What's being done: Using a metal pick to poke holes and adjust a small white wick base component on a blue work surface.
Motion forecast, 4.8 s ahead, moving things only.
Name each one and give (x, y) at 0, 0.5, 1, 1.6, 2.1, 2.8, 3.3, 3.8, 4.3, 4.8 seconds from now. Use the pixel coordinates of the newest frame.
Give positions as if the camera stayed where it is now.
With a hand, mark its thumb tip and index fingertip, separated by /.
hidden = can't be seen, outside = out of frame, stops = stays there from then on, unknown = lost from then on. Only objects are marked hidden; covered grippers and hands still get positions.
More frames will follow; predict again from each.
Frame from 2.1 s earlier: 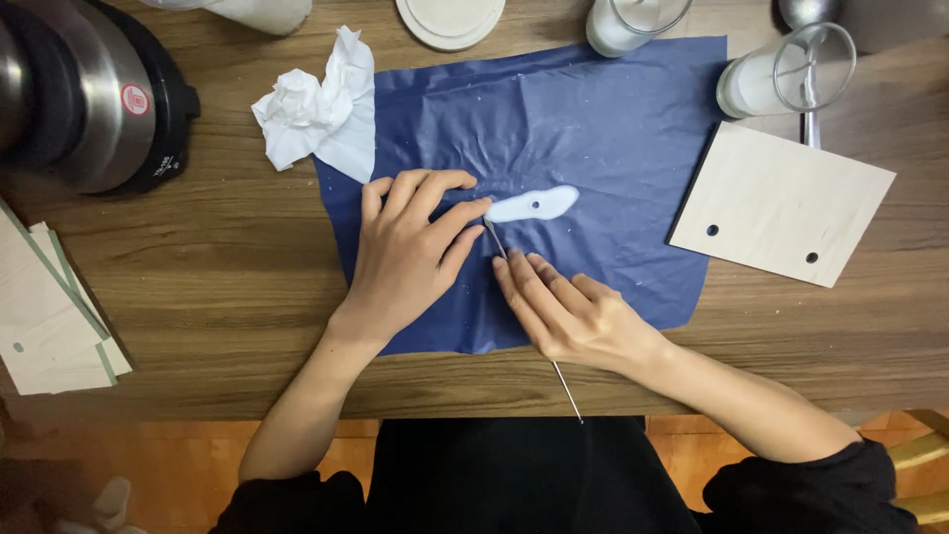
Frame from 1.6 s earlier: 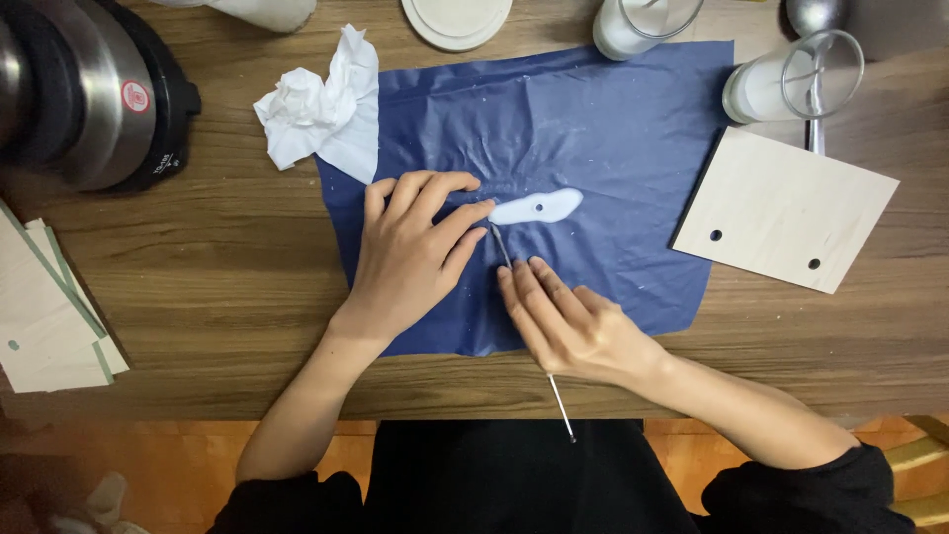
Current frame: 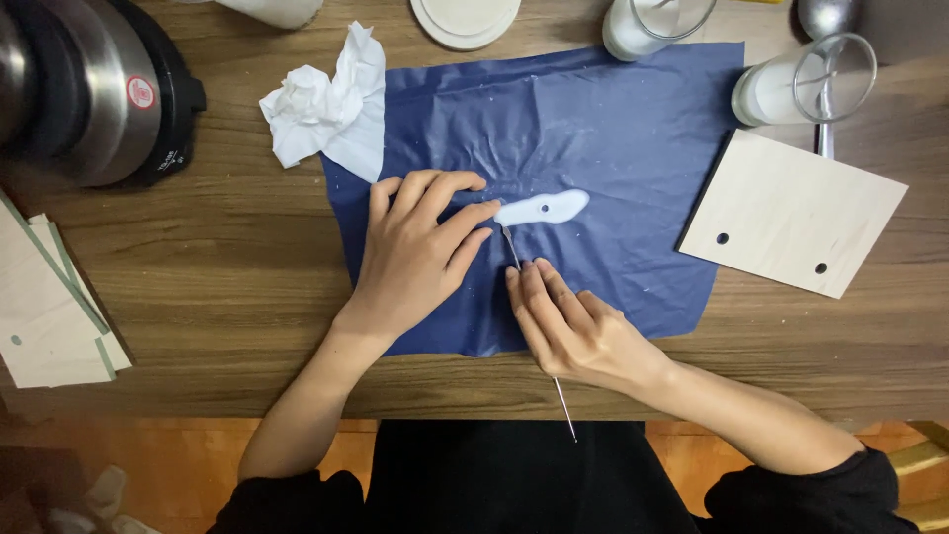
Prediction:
metal pick: (540, 332) (538, 333) (556, 316) (556, 311) (562, 312) (565, 313) (564, 312) (562, 314) (573, 351) (504, 359)
left hand: (485, 223)/(495, 213) (486, 222)/(494, 212) (482, 223)/(493, 213) (483, 222)/(494, 215) (482, 224)/(493, 215) (485, 226)/(495, 216) (485, 224)/(495, 214) (483, 225)/(497, 214) (482, 223)/(493, 213) (503, 271)/(497, 294)
right hand: (536, 306)/(520, 281) (537, 303)/(515, 278) (546, 290)/(529, 273) (546, 288)/(525, 267) (552, 288)/(528, 268) (557, 290)/(530, 270) (551, 286)/(527, 268) (554, 289)/(530, 269) (546, 326)/(532, 308) (512, 329)/(497, 320)

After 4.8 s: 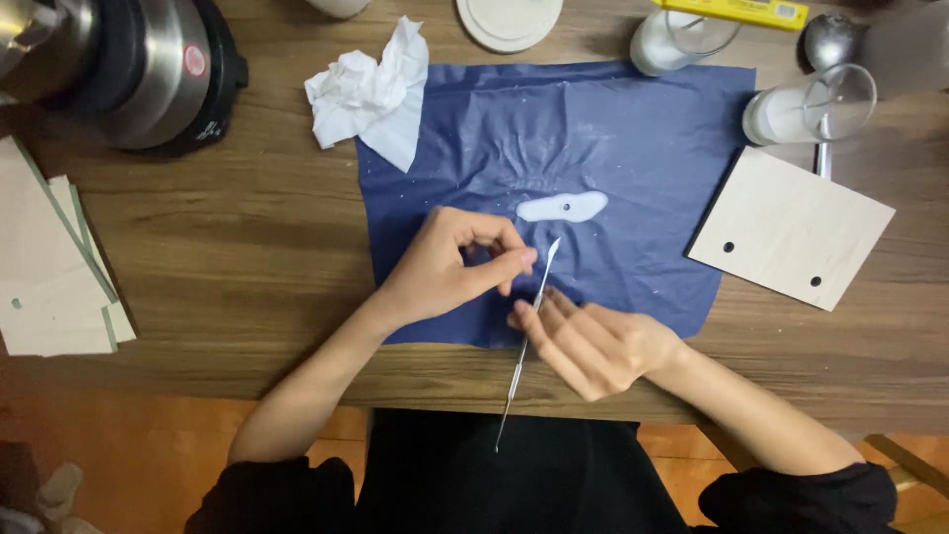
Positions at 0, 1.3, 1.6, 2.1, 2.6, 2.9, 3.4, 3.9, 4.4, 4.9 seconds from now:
metal pick: (525, 344) (486, 319) (479, 314) (483, 314) (482, 313) (474, 310) (468, 307) stops
left hand: (530, 259)/(523, 280) (488, 248)/(513, 193) (486, 254)/(513, 193) (483, 258)/(515, 194) (480, 261)/(515, 197) (478, 256)/(515, 197) (470, 257)/(509, 200) (453, 261)/(502, 193) stops
right hand: (535, 315)/(519, 306) (498, 296)/(486, 281) (493, 280)/(481, 273) (494, 282)/(480, 275) (499, 283)/(481, 272) (494, 273)/(476, 269) (487, 285)/(471, 267) (475, 284)/(473, 271) (474, 286)/(481, 286) (474, 273)/(483, 289)

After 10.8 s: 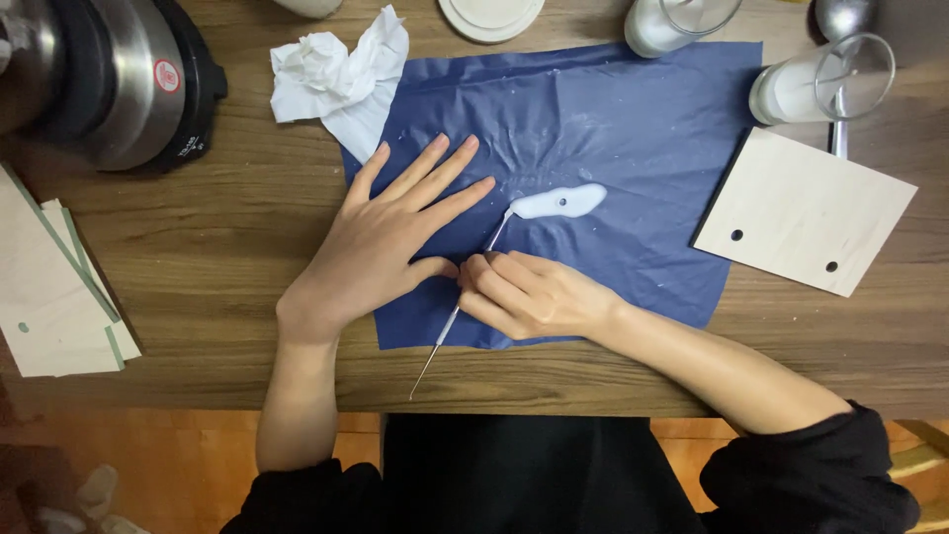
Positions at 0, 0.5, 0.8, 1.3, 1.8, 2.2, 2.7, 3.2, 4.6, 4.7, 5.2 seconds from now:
metal pick: (460, 303) (484, 373) (560, 344) (538, 315) (539, 309) (537, 313) (539, 311) (541, 311) (547, 324) stops
left hand: (446, 259)/(495, 180) (453, 276)/(494, 181) (462, 244)/(485, 190) (492, 265)/(503, 174) (489, 268)/(510, 181) stops
right hand: (467, 269)/(480, 282) (464, 333)/(495, 337) (513, 302)/(545, 315) (526, 289)/(525, 290) (531, 274)/(537, 293) (526, 276)/(536, 296) (532, 267)/(541, 297) (542, 265)/(544, 297) (546, 281)/(549, 316) (554, 279)/(556, 316) (548, 284)/(556, 310)

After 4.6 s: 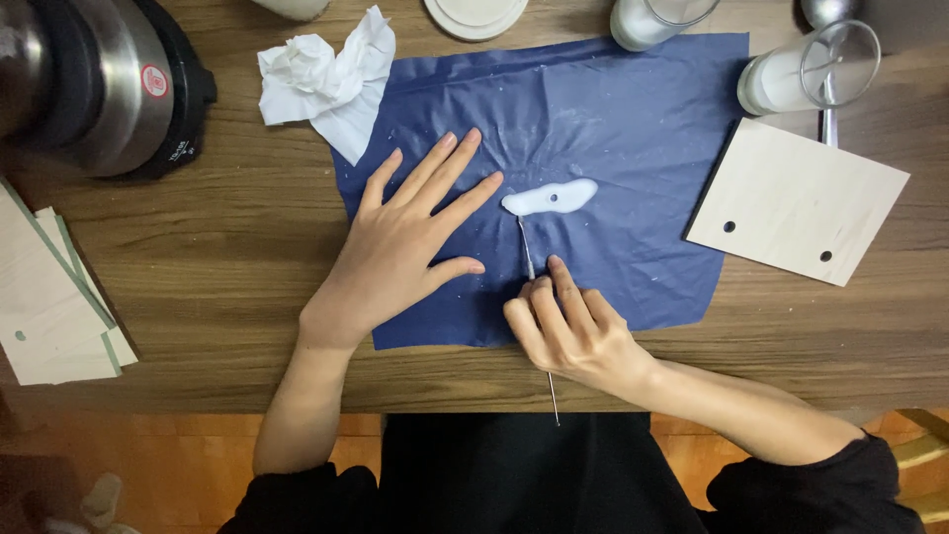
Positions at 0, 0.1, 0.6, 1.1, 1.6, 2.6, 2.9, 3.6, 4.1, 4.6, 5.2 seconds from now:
metal pick: (538, 319) (543, 319) (542, 324) (540, 305) (539, 304) (557, 308) (550, 305) (555, 306) (559, 310) (562, 317) (569, 318)
left hand: (480, 270)/(500, 176) (482, 270)/(501, 176) (480, 272)/(501, 178) (482, 271)/(501, 178) (481, 272)/(502, 178) (492, 266)/(508, 177) (491, 265)/(509, 176) (485, 269)/(507, 179) (498, 227)/(495, 187) (522, 212)/(516, 234) (530, 199)/(522, 226)
right hand: (536, 275)/(541, 311) (544, 274)/(547, 311) (538, 279)/(547, 305) (530, 264)/(545, 308) (530, 268)/(544, 304) (545, 264)/(556, 304) (542, 266)/(550, 301) (543, 260)/(554, 289) (551, 268)/(557, 295) (558, 285)/(559, 312) (567, 282)/(566, 309)

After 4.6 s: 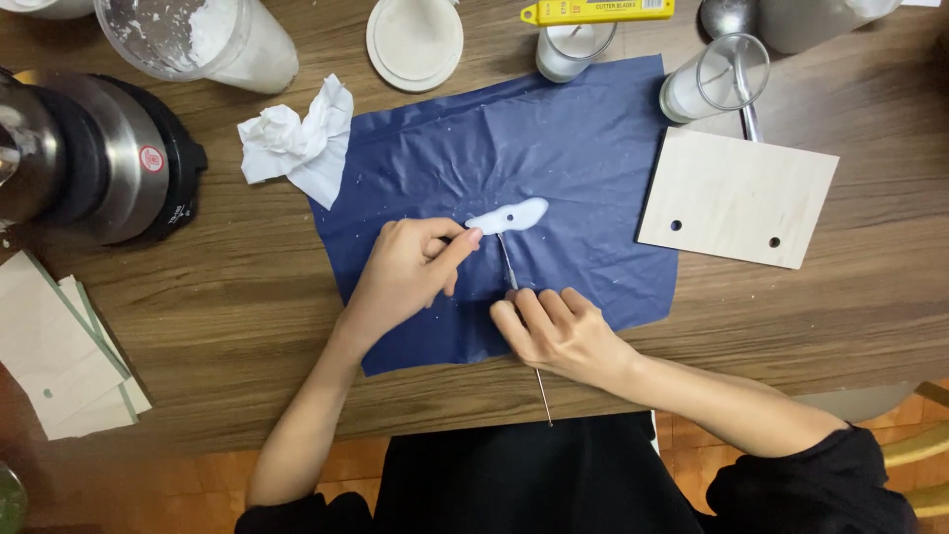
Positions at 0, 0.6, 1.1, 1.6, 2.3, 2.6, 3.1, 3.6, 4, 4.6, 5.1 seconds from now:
metal pick: (525, 326) (531, 326) (536, 330) (521, 317) (527, 314) (529, 312) (528, 313) (533, 312) (534, 321) (543, 317) (542, 322)
left hand: (476, 234)/(477, 255) (483, 222)/(482, 248) (479, 221)/(481, 247) (478, 220)/(484, 247) (477, 222)/(485, 245) (477, 220)/(485, 246) (478, 217)/(486, 244) (479, 218)/(487, 245) (478, 219)/(488, 243) (476, 215)/(487, 242) (484, 221)/(490, 246)
right hand: (518, 297)/(523, 322) (525, 293)/(528, 319) (530, 299)/(534, 323) (511, 286)/(518, 306) (518, 279)/(525, 301) (519, 279)/(526, 301) (521, 280)/(528, 304) (526, 283)/(532, 301) (526, 290)/(536, 317) (537, 288)/(547, 321) (534, 296)/(546, 323)

